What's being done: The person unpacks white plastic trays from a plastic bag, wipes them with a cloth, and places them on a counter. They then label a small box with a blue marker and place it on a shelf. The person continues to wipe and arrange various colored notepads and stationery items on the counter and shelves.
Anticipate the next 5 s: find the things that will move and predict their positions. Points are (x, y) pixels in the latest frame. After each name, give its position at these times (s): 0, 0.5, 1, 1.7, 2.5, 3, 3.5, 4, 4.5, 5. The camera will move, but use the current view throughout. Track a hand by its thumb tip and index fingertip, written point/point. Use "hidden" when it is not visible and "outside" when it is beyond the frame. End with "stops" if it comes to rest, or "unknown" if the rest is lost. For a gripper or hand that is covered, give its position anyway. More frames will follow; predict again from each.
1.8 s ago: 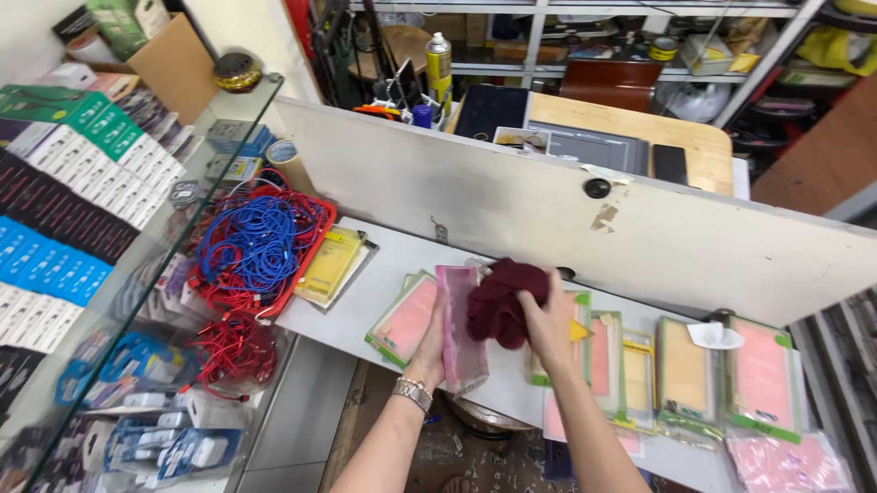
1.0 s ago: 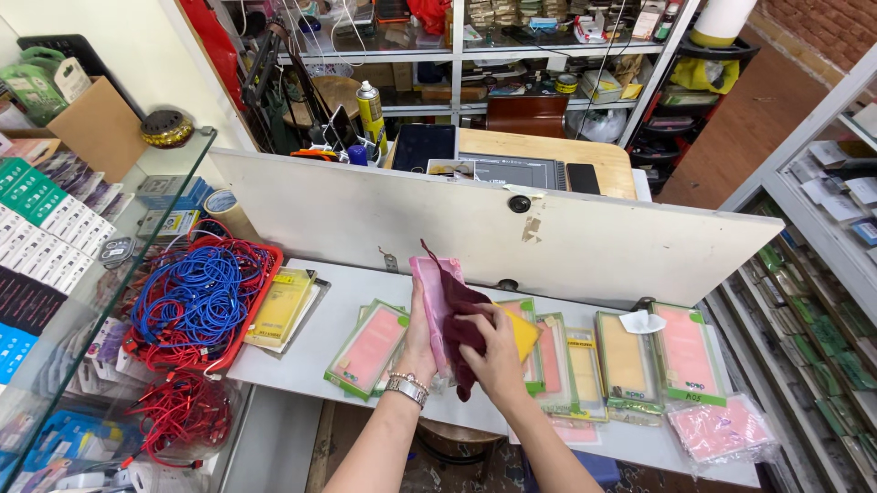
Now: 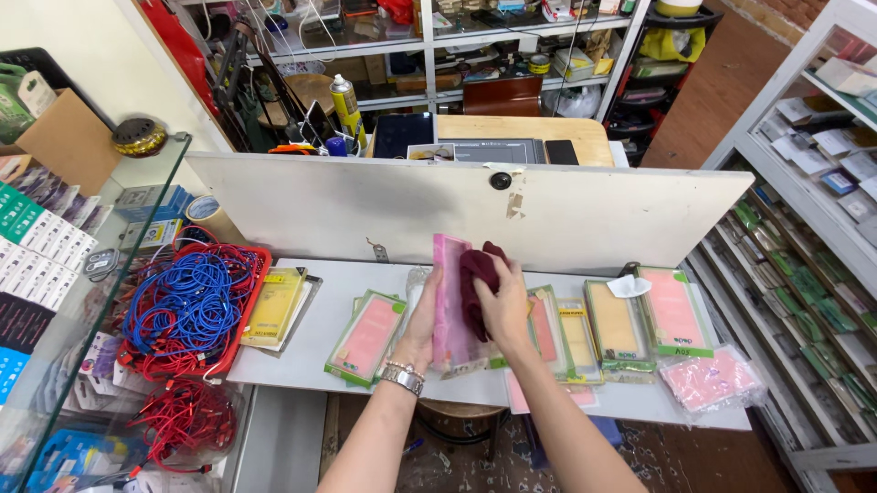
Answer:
translucent pink plastic box labelled A53 A54: (455, 304) (409, 288) (424, 320) (410, 290) (374, 302) (382, 286) (558, 277) (741, 316) outside outside
maroon cloth: (477, 285) (444, 311) (460, 331) (413, 327) (450, 335) (473, 316) (460, 324) (460, 324) (460, 324) hidden
left hand: (433, 269)/(468, 271) (384, 262)/(409, 253) (410, 290)/(410, 285) (398, 267)/(433, 268) (315, 262)/(352, 258) (347, 239)/(323, 258) (521, 266)/(526, 275) (703, 303)/(699, 308) outside outside
right hand: (477, 278)/(482, 255) (453, 317)/(461, 285) (473, 305)/(477, 290) (427, 307)/(442, 284) (457, 312)/(459, 297) (449, 300)/(467, 281) (579, 295)/(568, 293) (783, 351)/(753, 342) outside outside

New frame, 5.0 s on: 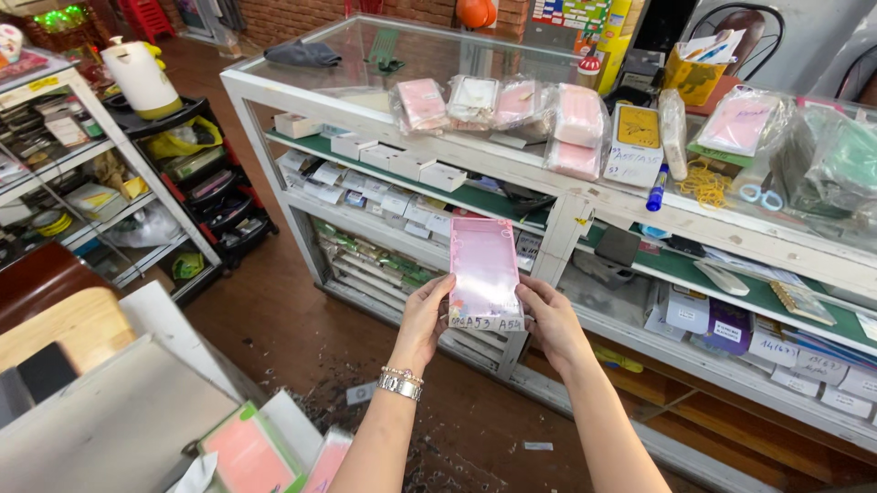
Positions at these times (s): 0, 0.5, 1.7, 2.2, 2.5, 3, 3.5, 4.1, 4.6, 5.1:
translucent pink plastic box labelled A53 A54: (485, 273) (488, 208) (614, 109) (626, 122) stops
left hand: (448, 280)/(455, 280) (462, 209)/(468, 210) (542, 122)/(541, 128) (619, 138)/(618, 146) (698, 166)/(696, 176) (844, 228)/(840, 233) outside outside/(875, 226) outside outside
right hand: (519, 287)/(510, 279) (518, 215)/(511, 212) (616, 131)/(623, 123) (632, 136)/(635, 132) (709, 164)/(708, 166) (853, 231)/(845, 232) outside outside outside outside

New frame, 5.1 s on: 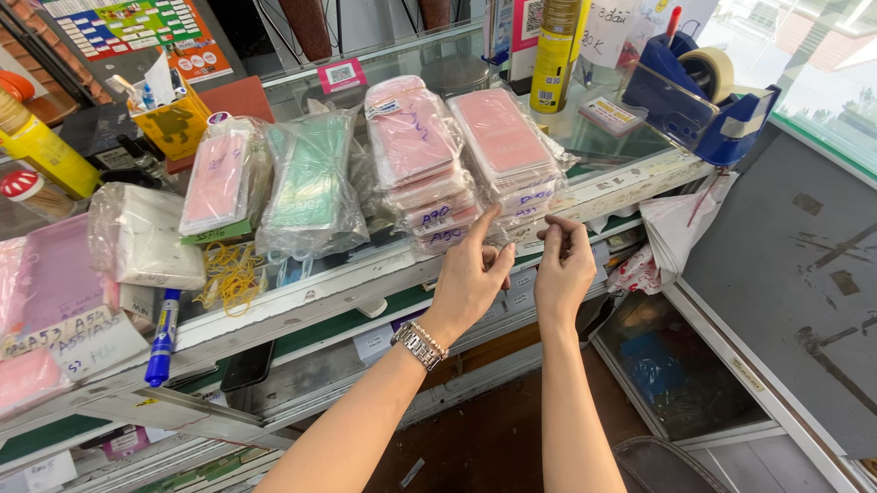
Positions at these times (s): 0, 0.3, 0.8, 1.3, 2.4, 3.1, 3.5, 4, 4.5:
clear plastic bag of pink screen protectors marked A54: (502, 137) (503, 138) (580, 181) (488, 260) (46, 412) (21, 436) outside outside outside
left hand: (513, 250)/(498, 204) (516, 233)/(476, 182) (556, 282)/(554, 242) (433, 306)/(430, 263) outside outside outside outside outside
right hand: (554, 226)/(548, 220) (564, 181)/(574, 160) (617, 219)/(625, 227) (498, 322)/(517, 270) outside/(38, 404) outside outside outside outside

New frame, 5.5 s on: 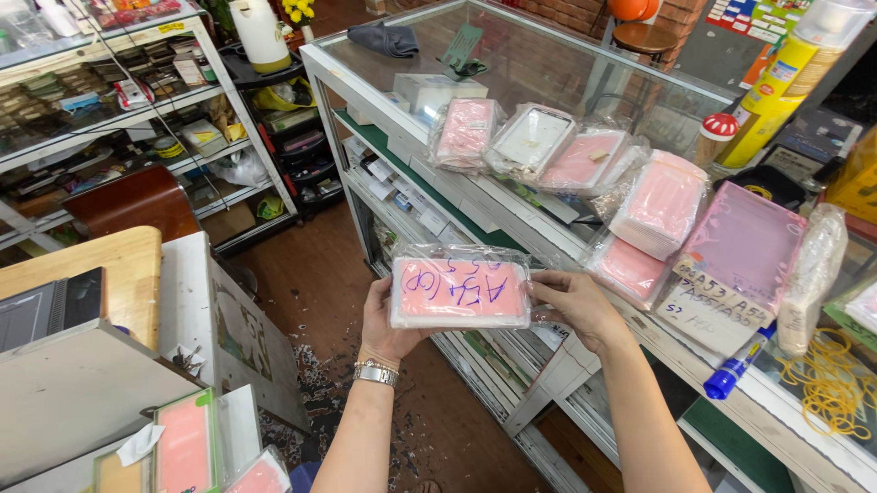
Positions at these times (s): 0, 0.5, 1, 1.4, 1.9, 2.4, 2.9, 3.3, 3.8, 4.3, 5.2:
clear plastic bag of pink screen protectors marked A54: (460, 289) (457, 289) (451, 286) (465, 276) (577, 274) (802, 342) outside outside (858, 361) outside outside
stack of pink and white screen protectors: hidden hidden (475, 287) (488, 277) (616, 284) (829, 391) outside outside outside (826, 384) (682, 403)
left hand: (385, 275)/(430, 262) (399, 272)/(428, 266) (391, 263)/(421, 244) (400, 253)/(426, 234) (497, 246)/(528, 223) (709, 274)/(750, 283) (815, 347)/(832, 360) (828, 350)/(826, 342) (850, 373)/(851, 363) (737, 308)/(729, 271) (659, 258)/(671, 223)
right hand: (529, 286)/(523, 281) (525, 278)/(518, 275) (521, 275)/(512, 270) (532, 263)/(525, 252) (679, 273)/(675, 257) outside outside outside outside outside (710, 394)/(690, 359)

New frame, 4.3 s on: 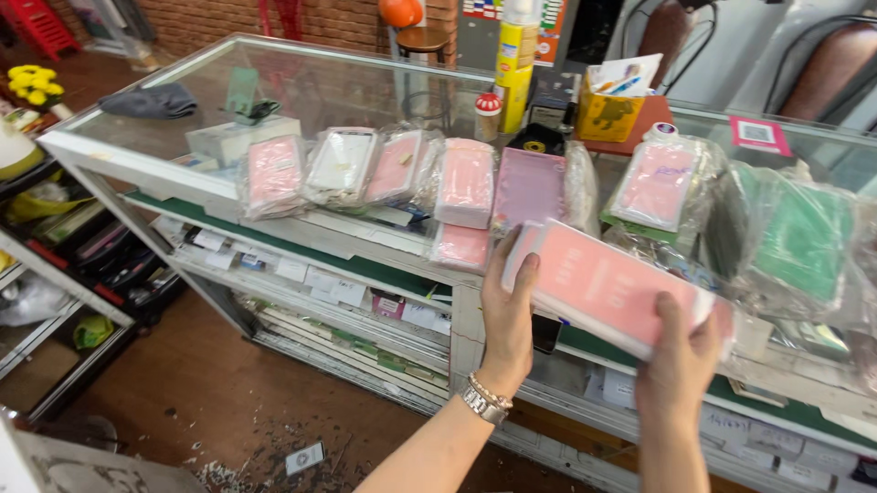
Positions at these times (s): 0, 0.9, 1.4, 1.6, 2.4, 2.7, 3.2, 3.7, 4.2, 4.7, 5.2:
translucent pink plastic box labelled A53 A54: (529, 189) (529, 189) (529, 202) (531, 201) (529, 198) (526, 191) (526, 198) (526, 198) (526, 198) (529, 197) (550, 195)
stack of pink and white screen protectors: (610, 288) (536, 348) (548, 314) (564, 310) (548, 296) (558, 313) (482, 292) (425, 252) (455, 285) (553, 338) (565, 290)
left hand: (529, 258)/(519, 228) (470, 237)/(467, 204) (508, 236)/(506, 231) (517, 243)/(516, 237) (509, 241)/(508, 235) (491, 235)/(488, 216) (475, 311)/(477, 268) (379, 263)/(404, 239) (420, 255)/(434, 240) (505, 238)/(503, 231) (534, 248)/(534, 239)
right hand: (670, 296)/(681, 283) (547, 333)/(531, 307) (556, 307)/(546, 277) (571, 295)/(578, 266) (567, 317)/(573, 279) (586, 347)/(573, 305) (524, 253)/(544, 202) (453, 267)/(470, 244) (460, 307)/(465, 271) (571, 339)/(555, 302) (571, 277)/(594, 252)

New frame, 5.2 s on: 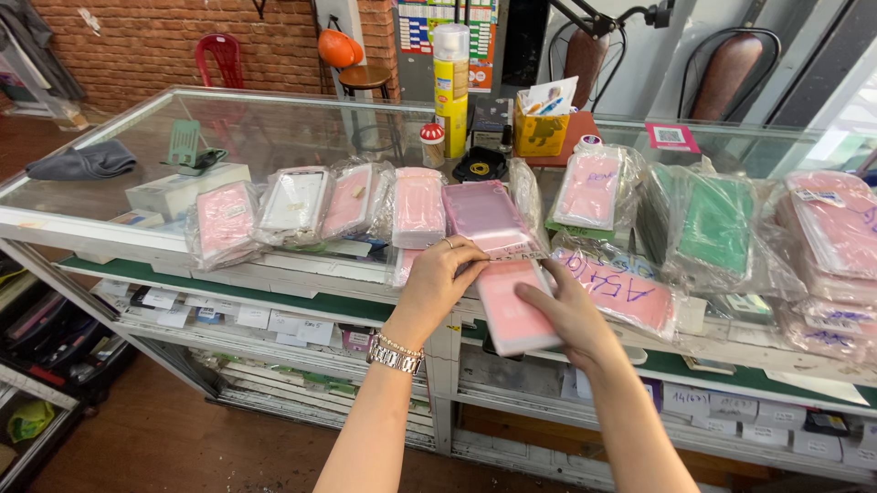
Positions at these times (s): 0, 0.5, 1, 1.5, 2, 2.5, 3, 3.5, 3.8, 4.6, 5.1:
translucent pink plastic box labelled A53 A54: (488, 219) (485, 224) (478, 225) (475, 231) (474, 227) (481, 216) (330, 319) (252, 461) (297, 453) (379, 406) hidden
stack of pink and white screen protectors: (518, 304) (487, 233) (476, 226) (473, 228) (471, 223) (476, 211) (331, 302) (265, 442) (304, 443) (382, 400) hidden
left hand: (482, 269)/(481, 260) (473, 262)/(472, 256) (464, 261)/(464, 254) (461, 278)/(452, 247) (459, 274)/(452, 248) (461, 259)/(454, 239) (290, 364)/(286, 333) (228, 482)/(230, 465) (275, 485)/(275, 468) (359, 422)/(362, 412) (389, 399)/(388, 387)
right hand: (521, 291)/(539, 265) (519, 271)/(541, 247) (497, 277)/(522, 236) (531, 266)/(522, 242) (510, 264)/(513, 237) (494, 254)/(495, 222) (366, 365)/(362, 328) (293, 472)/(290, 445) (330, 476)/(337, 453) (400, 424)/(406, 409) (419, 407)/(423, 398)

